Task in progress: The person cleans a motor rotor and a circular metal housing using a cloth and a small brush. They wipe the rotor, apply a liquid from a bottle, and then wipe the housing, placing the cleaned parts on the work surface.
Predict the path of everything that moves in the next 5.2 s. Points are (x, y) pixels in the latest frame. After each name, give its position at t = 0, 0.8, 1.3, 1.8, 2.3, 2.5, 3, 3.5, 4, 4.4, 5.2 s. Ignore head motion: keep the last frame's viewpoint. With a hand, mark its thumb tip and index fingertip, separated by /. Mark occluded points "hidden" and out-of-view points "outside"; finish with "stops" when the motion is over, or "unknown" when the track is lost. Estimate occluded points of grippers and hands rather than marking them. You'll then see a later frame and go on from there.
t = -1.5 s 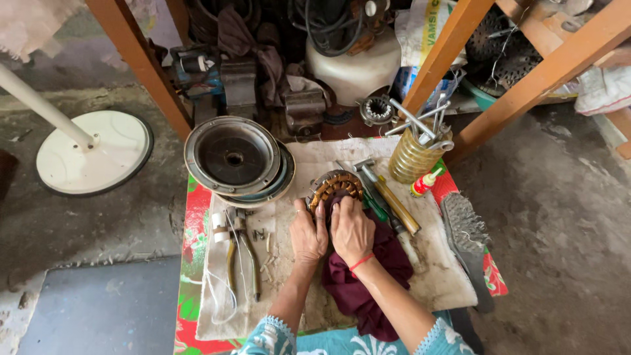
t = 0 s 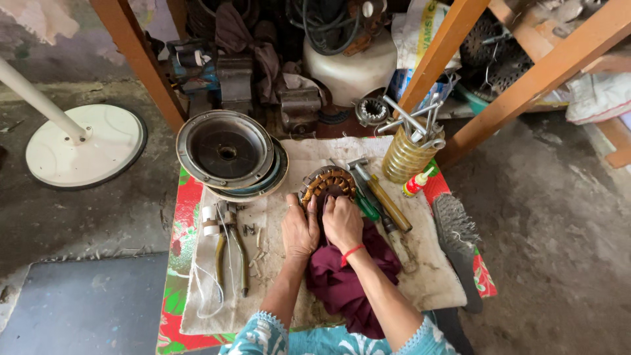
maroon cloth: (347, 276) (366, 250) (364, 256) (371, 246) (351, 263) (351, 262) (352, 265) (354, 268) (351, 264) stops
right hand: (329, 194)/(334, 205) (416, 209)/(392, 191) (414, 252)/(396, 234) (384, 217)/(383, 199) (344, 225)/(337, 202) (343, 223)/(337, 212) (346, 222)/(338, 204) (346, 243)/(336, 232) (349, 219)/(340, 200) (348, 220)/(345, 218) (346, 217)/(339, 206)

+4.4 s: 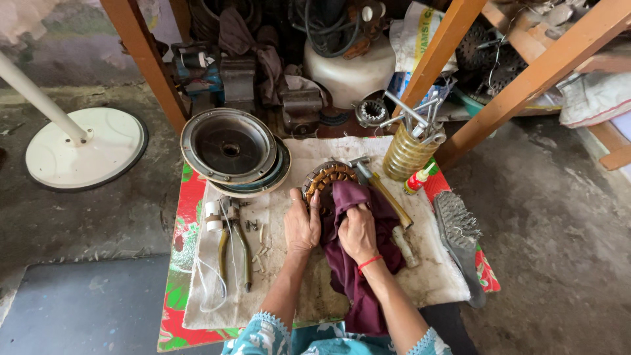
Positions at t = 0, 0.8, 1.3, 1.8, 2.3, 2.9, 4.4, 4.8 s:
maroon cloth: (353, 259) (352, 260) (351, 261) (362, 253) (361, 260) (354, 265) (357, 271) (358, 271)
right hand: (350, 215)/(347, 213) (348, 211)/(341, 201) (350, 224)/(347, 222) (326, 228)/(328, 224) (334, 233)/(328, 205) (353, 222)/(351, 206) (341, 235)/(339, 223) (337, 232)/(336, 224)

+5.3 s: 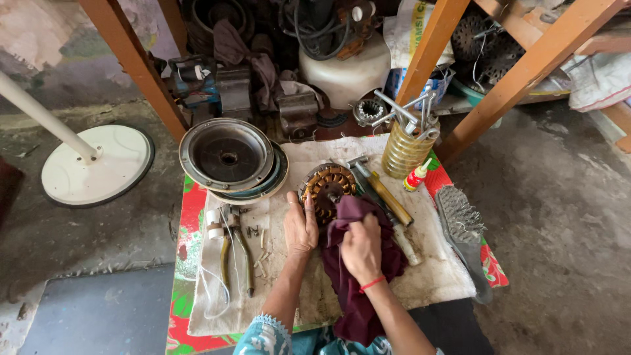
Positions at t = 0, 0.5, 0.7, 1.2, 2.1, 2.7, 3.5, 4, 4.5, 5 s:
maroon cloth: (356, 271) (359, 264) (358, 263) (357, 263) (357, 265) (358, 267) (356, 265) (360, 269) (356, 262) (365, 258)
right hand: (352, 231)/(349, 217) (345, 213)/(333, 198) (342, 213)/(336, 197) (330, 215)/(327, 202) (332, 215)/(330, 211) (334, 209)/(328, 204) (336, 209)/(334, 207) (329, 196)/(334, 192) (376, 203)/(372, 201) (425, 221)/(404, 197)

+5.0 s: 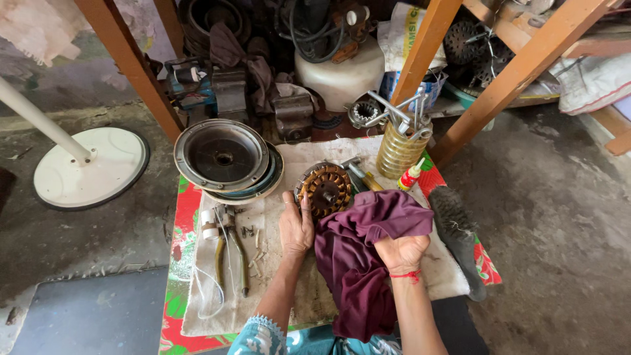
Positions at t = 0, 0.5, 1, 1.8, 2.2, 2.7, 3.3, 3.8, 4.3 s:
maroon cloth: (362, 256) (394, 248) (435, 236) (362, 249) stops
right hand: (421, 219)/(400, 195) (447, 228)/(421, 207) (491, 221)/(480, 200) (320, 208)/(321, 195) (318, 202)/(320, 192) (323, 209)/(323, 204) (341, 209)/(347, 192) (322, 220)/(326, 196) (322, 218)/(325, 200)

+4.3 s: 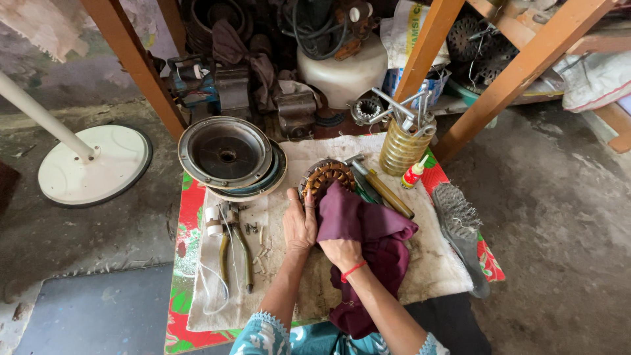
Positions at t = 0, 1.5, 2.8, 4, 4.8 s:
maroon cloth: (367, 248) (375, 244) (387, 254) (382, 268) (382, 268)
copper-wound motor rotor: (327, 188) (331, 185) (325, 189) (333, 201) (343, 224)
left hand: (309, 193)/(299, 196) (307, 194)/(287, 183) (324, 161)/(326, 158) (290, 174)/(311, 192) (330, 177)/(336, 189)
right hand: (324, 216)/(327, 198) (366, 214)/(386, 197) (435, 260)/(419, 235) (385, 163)/(348, 182) (398, 163)/(359, 179)

